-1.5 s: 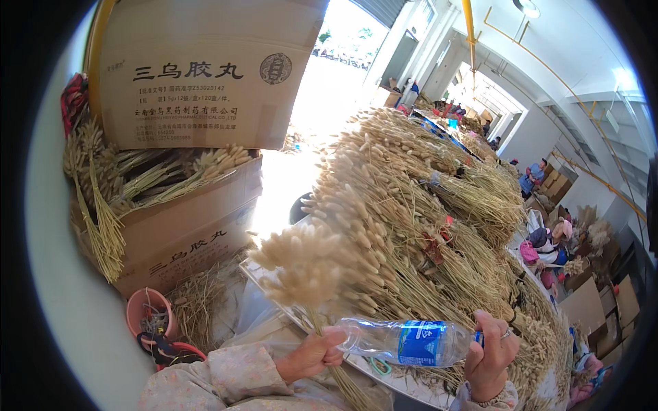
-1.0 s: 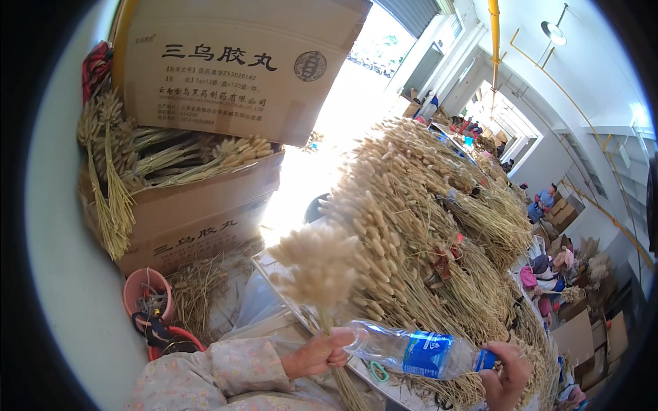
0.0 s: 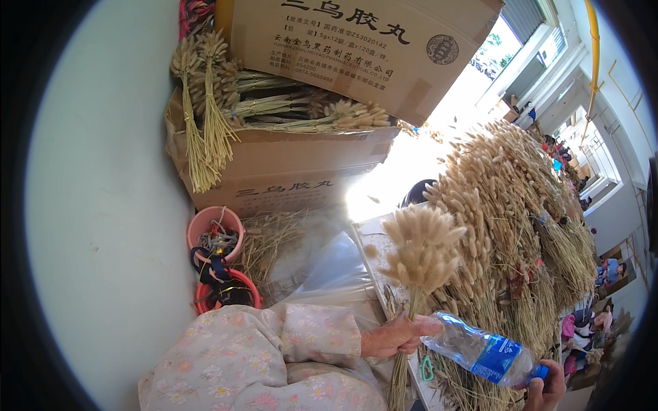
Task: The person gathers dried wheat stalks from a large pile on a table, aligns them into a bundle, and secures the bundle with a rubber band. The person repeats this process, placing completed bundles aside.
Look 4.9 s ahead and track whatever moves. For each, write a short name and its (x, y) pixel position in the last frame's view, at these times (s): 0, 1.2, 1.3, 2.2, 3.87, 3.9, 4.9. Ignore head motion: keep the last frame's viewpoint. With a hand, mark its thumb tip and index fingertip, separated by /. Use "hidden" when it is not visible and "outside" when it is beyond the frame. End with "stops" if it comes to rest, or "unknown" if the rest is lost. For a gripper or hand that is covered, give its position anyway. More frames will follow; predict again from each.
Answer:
clear plastic water bottle with blue label: (483, 352) (475, 217) (446, 193) hidden hidden hidden hidden
bundle of dried bunny-tail grass stalks: (416, 283) (370, 274) (370, 274) (376, 291) (379, 294) (380, 293) (379, 283)
left hand: (440, 327)/(437, 332) (405, 299)/(407, 314) (402, 303)/(402, 319) (398, 305)/(387, 328) (402, 321)/(389, 339) (403, 322)/(390, 340) (407, 308)/(412, 317)
right hand: (538, 377)/(541, 363) (518, 262)/(538, 235) (476, 226)/(504, 195) (396, 375)/(405, 366) (484, 321)/(488, 318) (485, 318)/(489, 315) (503, 343)/(505, 341)

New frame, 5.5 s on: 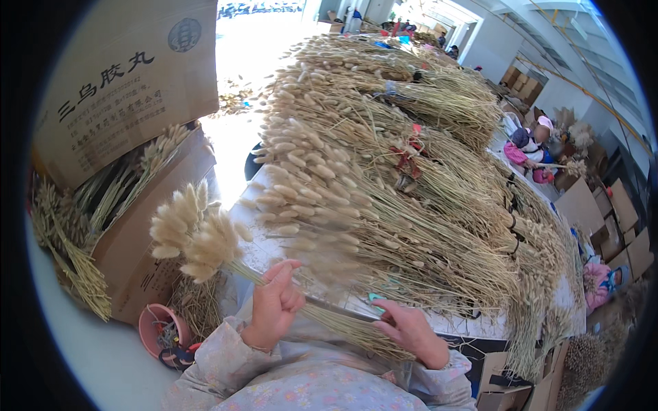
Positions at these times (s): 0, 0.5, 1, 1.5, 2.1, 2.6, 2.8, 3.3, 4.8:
bundle of dried bunny-tail grass stalks: (239, 267) (232, 265) (255, 254) (265, 242) (282, 248) (266, 265) (255, 271) (250, 286) (256, 275)
left hand: (284, 266)/(295, 264) (283, 270)/(292, 271) (303, 260)/(314, 260) (307, 255)/(327, 246) (339, 283)/(349, 254) (313, 269)/(335, 283) (298, 269)/(304, 291) (292, 287)/(290, 315) (307, 286)/(308, 272)
right hand: (377, 325)/(375, 305) (326, 311)/(334, 310) (437, 347)/(441, 343) (390, 306)/(383, 307) (369, 319)/(369, 314) (357, 319)/(361, 318) (350, 325)/(353, 321) (382, 274)/(384, 270) (357, 287)/(363, 286)

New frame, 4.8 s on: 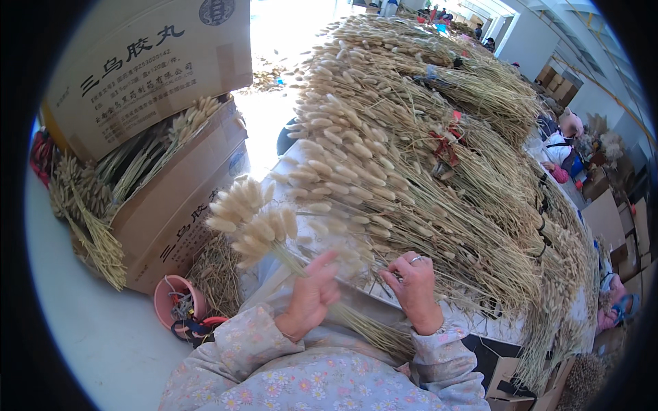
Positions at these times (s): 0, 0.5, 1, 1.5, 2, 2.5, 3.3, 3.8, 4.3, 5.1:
bundle of dried bunny-tail grass stalks: (282, 252) (286, 249) (267, 245) (269, 253) (268, 248) (268, 246) (286, 244) (292, 248) (304, 246) (302, 239)
left hand: (335, 268)/(336, 253) (343, 265)/(346, 250) (329, 258)/(338, 252) (308, 258)/(318, 259) (316, 260)/(330, 249) (330, 262)/(341, 265) (354, 269)/(364, 267) (355, 275)/(369, 276) (379, 299)/(390, 295) (384, 296)/(381, 302)
right hand: (385, 273)/(392, 272) (378, 282)/(379, 279) (382, 288)/(383, 284) (335, 280)/(342, 284) (349, 283)/(352, 279) (371, 286)/(370, 287) (396, 295)/(401, 295) (460, 306)/(465, 304) (392, 288)/(382, 266) (306, 302)/(288, 296)

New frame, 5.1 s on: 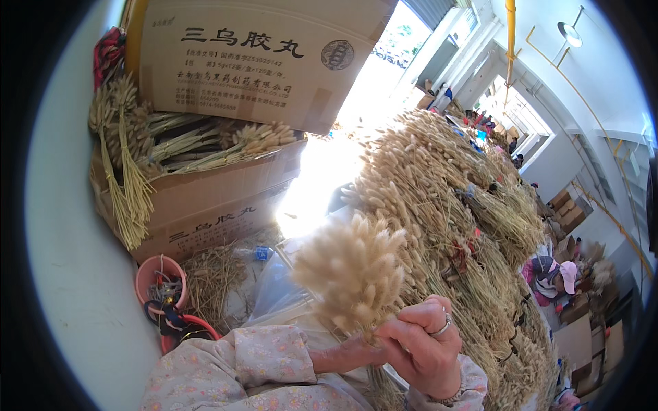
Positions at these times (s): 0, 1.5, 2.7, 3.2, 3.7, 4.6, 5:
bundle of dried bunny-tail grass stalks: (352, 293) (336, 294) (312, 272) (318, 274) (323, 280) (325, 282) (331, 285)
left hand: (403, 351)/(397, 355) (395, 357)/(400, 354) (340, 280)/(347, 283) (351, 291)/(358, 295) (348, 296)/(354, 301) (361, 298)/(367, 302) (372, 308)/(374, 311)
right hand: (380, 338)/(383, 330) (381, 321)/(389, 305) (430, 401)/(433, 398) (375, 351)/(386, 338) (372, 346)/(376, 347) (378, 372)/(387, 354) (390, 357)/(384, 355)

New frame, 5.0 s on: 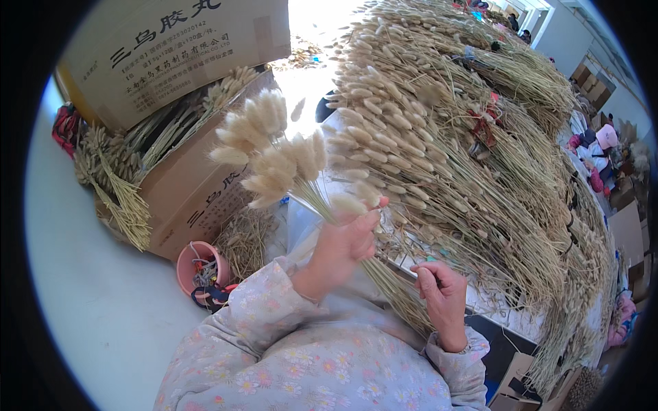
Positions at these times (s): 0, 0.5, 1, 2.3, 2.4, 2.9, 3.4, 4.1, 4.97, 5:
bundle of dried bunny-tail grass stalks: (314, 197) (320, 197) (325, 193) (291, 227) (291, 227) (300, 218) (332, 204) (327, 205) stops
left hand: (372, 211)/(378, 214) (377, 213)/(388, 213) (377, 238)/(399, 207) (330, 224)/(335, 246) (332, 223)/(335, 245) (349, 221)/(358, 225) (391, 218)/(396, 217) (380, 216)/(387, 217) stops
right hand: (420, 270)/(413, 268) (420, 271)/(417, 267) (407, 271)/(408, 265) (418, 242)/(423, 239) (415, 242)/(420, 237) (424, 226)/(428, 224) (410, 236)/(411, 238) (427, 247)/(429, 246) (443, 264)/(448, 264) (442, 261)/(448, 260)

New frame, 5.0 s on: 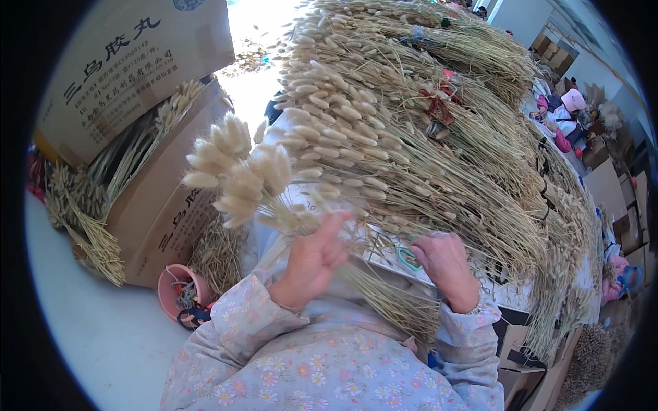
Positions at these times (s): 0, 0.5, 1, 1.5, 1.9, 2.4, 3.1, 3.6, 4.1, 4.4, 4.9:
bundle of dried bunny-tail grass stalks: (280, 213) (277, 212) (270, 211) (268, 212) (267, 214) (261, 213) (253, 202) (270, 213) (272, 210) (271, 211) (268, 220)
left hand: (334, 216)/(348, 216) (330, 213)/(342, 214) (308, 204)/(318, 203) (308, 211)/(319, 209) (313, 214)/(325, 213) (301, 212)/(314, 209) (277, 194)/(289, 185) (322, 219)/(338, 225) (314, 227)/(349, 210) (318, 241)/(347, 205) (305, 222)/(325, 226)
right hand: (412, 249)/(418, 248) (372, 250)/(375, 252) (441, 289)/(441, 288) (450, 271)/(447, 266) (380, 273)/(383, 269) (417, 282)/(416, 279) (555, 317)/(559, 316) (418, 253)/(423, 227) (390, 260)/(384, 255) (359, 273)/(357, 268) (345, 285)/(354, 286)

